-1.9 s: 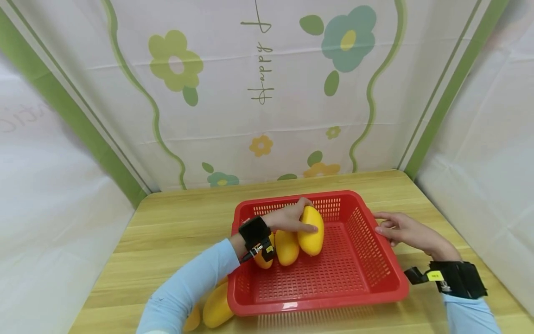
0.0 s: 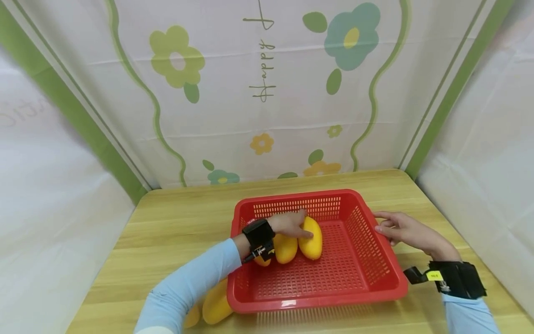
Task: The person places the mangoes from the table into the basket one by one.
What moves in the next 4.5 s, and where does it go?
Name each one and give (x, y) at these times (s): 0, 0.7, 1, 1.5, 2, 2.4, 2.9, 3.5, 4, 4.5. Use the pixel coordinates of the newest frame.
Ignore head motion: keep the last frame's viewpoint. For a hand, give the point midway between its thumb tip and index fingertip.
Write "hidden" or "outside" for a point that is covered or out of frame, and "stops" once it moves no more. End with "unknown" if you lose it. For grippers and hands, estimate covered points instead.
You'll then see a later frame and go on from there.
yellow mango: (219, 270) (219, 270) (219, 270) (219, 270) (219, 270) (219, 270) (219, 270) (218, 268) (216, 262) (213, 258)
left hand: (311, 224) (294, 215) (275, 210) (248, 212) (235, 221) (228, 233) (232, 250) (236, 258) (230, 259) (224, 257)

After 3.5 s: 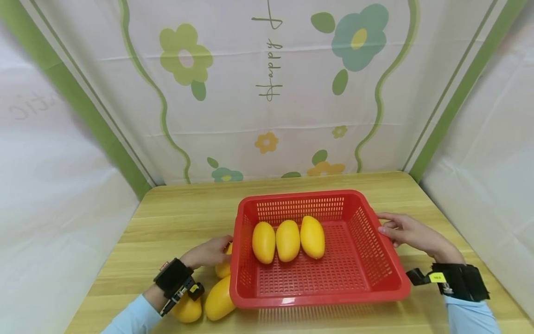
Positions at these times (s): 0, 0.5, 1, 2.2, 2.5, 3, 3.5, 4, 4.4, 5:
yellow mango: (224, 263) (223, 258) (220, 254) (213, 239) (213, 237) (216, 235) (223, 229) (232, 223) (248, 221) (266, 222)
left hand: (239, 255) (234, 256) (227, 254) (218, 235) (218, 230) (215, 224) (223, 221) (232, 217) (248, 214) (266, 215)

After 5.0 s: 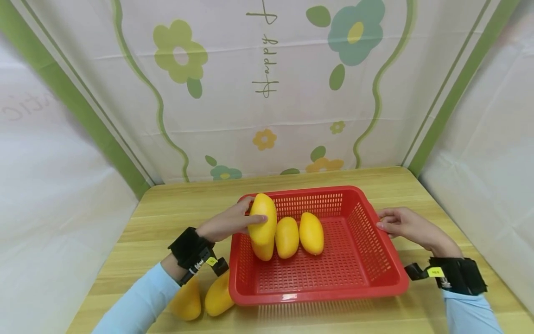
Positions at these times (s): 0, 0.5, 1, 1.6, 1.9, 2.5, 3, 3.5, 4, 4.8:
yellow mango: (262, 219) (281, 220) (295, 217) (308, 221) (314, 222) (323, 223) (332, 222) (340, 226) (341, 227) (341, 231)
left hand: (264, 212) (284, 210) (297, 206) (310, 213) (315, 213) (324, 213) (335, 211) (348, 217) (348, 218) (342, 217)

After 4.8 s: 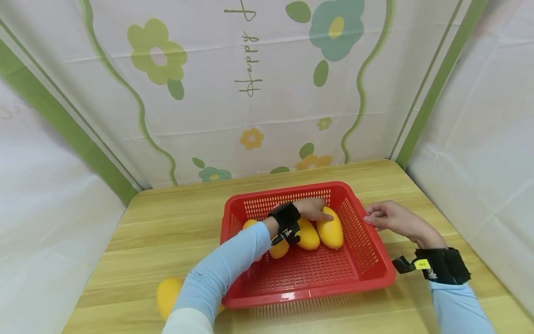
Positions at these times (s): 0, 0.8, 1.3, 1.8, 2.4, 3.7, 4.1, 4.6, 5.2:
yellow mango: (169, 295) (169, 295) (169, 295) (169, 295) (169, 295) (169, 295) (157, 297) (157, 300) (147, 304)
left hand: (332, 214) (306, 206) (288, 204) (269, 209) (243, 220) (187, 265) (183, 280) (180, 304) (177, 302)

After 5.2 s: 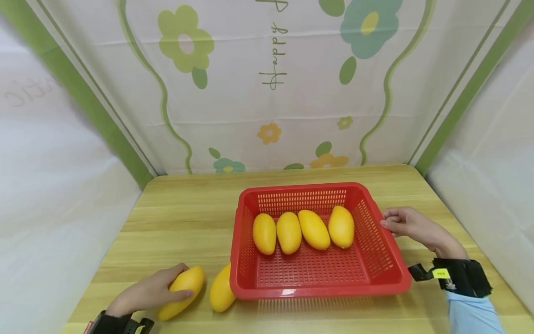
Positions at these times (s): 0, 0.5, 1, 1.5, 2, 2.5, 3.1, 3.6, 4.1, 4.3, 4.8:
yellow mango: (182, 292) (184, 290) (189, 283) (192, 278) (195, 274) (198, 267) (203, 263) (206, 261) (210, 258) (212, 257) (220, 249)
left hand: (190, 289) (190, 277) (189, 267) (193, 263) (197, 259) (202, 254) (205, 252) (208, 249) (214, 248) (216, 246) (224, 237)

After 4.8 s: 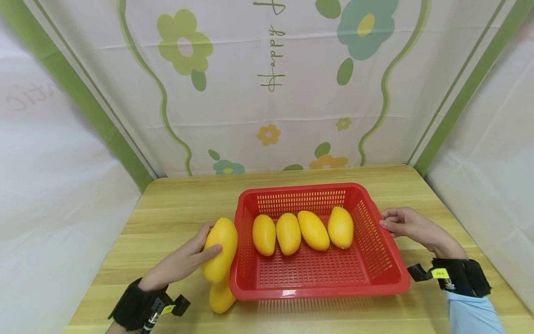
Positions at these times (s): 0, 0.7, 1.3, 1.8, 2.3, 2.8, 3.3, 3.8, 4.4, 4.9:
yellow mango: (219, 250) (233, 244) (246, 243) (259, 244) (266, 251) (268, 260) (270, 265) (274, 268) stops
left hand: (223, 238) (238, 233) (253, 231) (266, 235) (276, 242) (279, 251) (282, 258) (285, 269) (286, 274) (283, 268)

